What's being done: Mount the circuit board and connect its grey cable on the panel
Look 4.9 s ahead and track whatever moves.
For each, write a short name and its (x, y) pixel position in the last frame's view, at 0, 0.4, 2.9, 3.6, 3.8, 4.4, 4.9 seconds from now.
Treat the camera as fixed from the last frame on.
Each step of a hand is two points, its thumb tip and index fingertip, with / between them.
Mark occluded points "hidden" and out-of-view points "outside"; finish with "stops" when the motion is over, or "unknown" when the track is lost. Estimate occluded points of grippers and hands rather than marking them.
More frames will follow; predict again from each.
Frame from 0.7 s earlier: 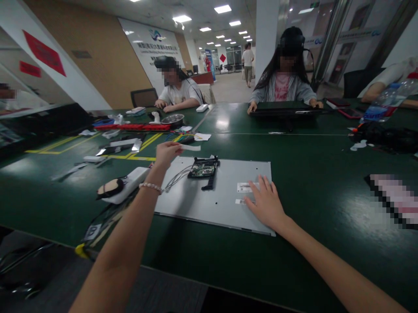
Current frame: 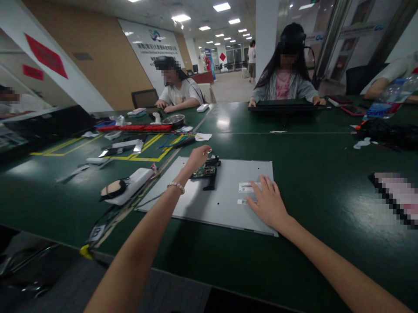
grey metal display panel: (210, 196) (210, 196) (210, 196) (230, 201) (230, 200) (240, 203) (242, 202)
left hand: (205, 153)/(211, 149) (212, 160)/(215, 150) (175, 167)/(173, 168) (179, 174)/(176, 178) (179, 174)/(176, 178) (184, 173)/(182, 179) (183, 164)/(188, 165)
right hand: (248, 197)/(252, 181) (247, 197)/(252, 182) (324, 176)/(309, 173) (328, 179)/(306, 176) (329, 178)/(307, 175) (333, 176)/(313, 174) (332, 176)/(316, 173)

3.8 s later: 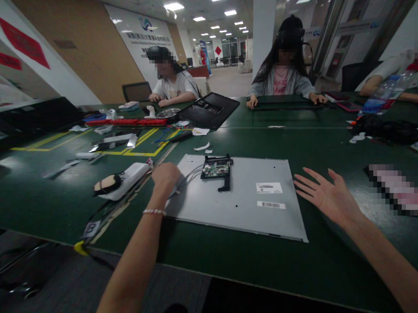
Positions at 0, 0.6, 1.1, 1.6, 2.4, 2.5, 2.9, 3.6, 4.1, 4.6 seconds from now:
grey metal display panel: (229, 194) (240, 196) (242, 196) (251, 199) (275, 201) (279, 201) (285, 201) stops
circuit board in black bracket with grey cable: (216, 170) (216, 170) (216, 170) (216, 170) (216, 170) (216, 170) (216, 170) (216, 170) (271, 176) (279, 183)
left hand: (176, 169)/(173, 173) (181, 167)/(179, 174) (180, 159)/(185, 159) (182, 155)/(190, 158) (202, 157)/(209, 159) (205, 158)/(211, 159) (209, 160)/(211, 159) stops
right hand: (327, 170)/(305, 168) (331, 168)/(311, 167) (330, 168)/(314, 166) (330, 167)/(316, 164) (345, 169)/(340, 164) (342, 170)/(342, 164) (330, 179)/(337, 167) (321, 178)/(323, 162) (278, 187)/(270, 155) (287, 193)/(279, 159)

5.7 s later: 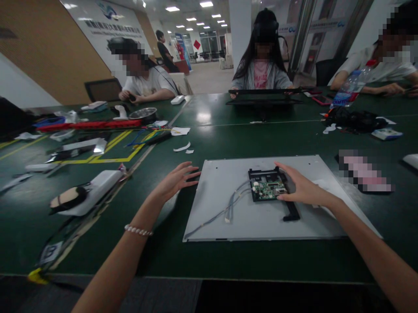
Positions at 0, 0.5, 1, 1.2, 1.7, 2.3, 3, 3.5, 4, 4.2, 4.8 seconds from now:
short white tape piece: (189, 151) (189, 151) (189, 151) (189, 151) (189, 151) (189, 151) (189, 150) (223, 151) (263, 168) (265, 168) (268, 167)
left hand: (193, 169)/(193, 163) (196, 168)/(198, 163) (213, 183)/(217, 171) (213, 181)/(216, 166) (210, 180)/(214, 168) (207, 177)/(213, 170) (193, 151)/(191, 153) (222, 152)/(224, 154) (264, 169)/(267, 171) (264, 170)/(267, 172) (265, 169)/(269, 168)
right hand: (280, 197)/(276, 163) (284, 176)/(282, 157) (288, 175)/(286, 166) (286, 177)/(284, 168) (277, 196)/(271, 167) (274, 197)/(269, 167) (279, 182)/(274, 163) (280, 178)/(274, 162) (274, 194)/(271, 165) (274, 196)/(272, 164) (275, 197)/(276, 161)

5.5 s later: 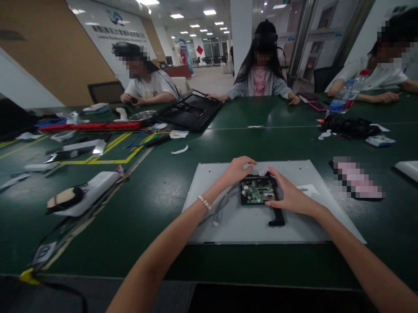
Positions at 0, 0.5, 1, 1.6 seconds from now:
long white tape strip: (180, 150) (178, 152) (176, 154) (200, 116)
left hand: (251, 165)/(256, 164) (194, 152)/(192, 145) (193, 151)/(186, 142) (199, 123)/(199, 108)

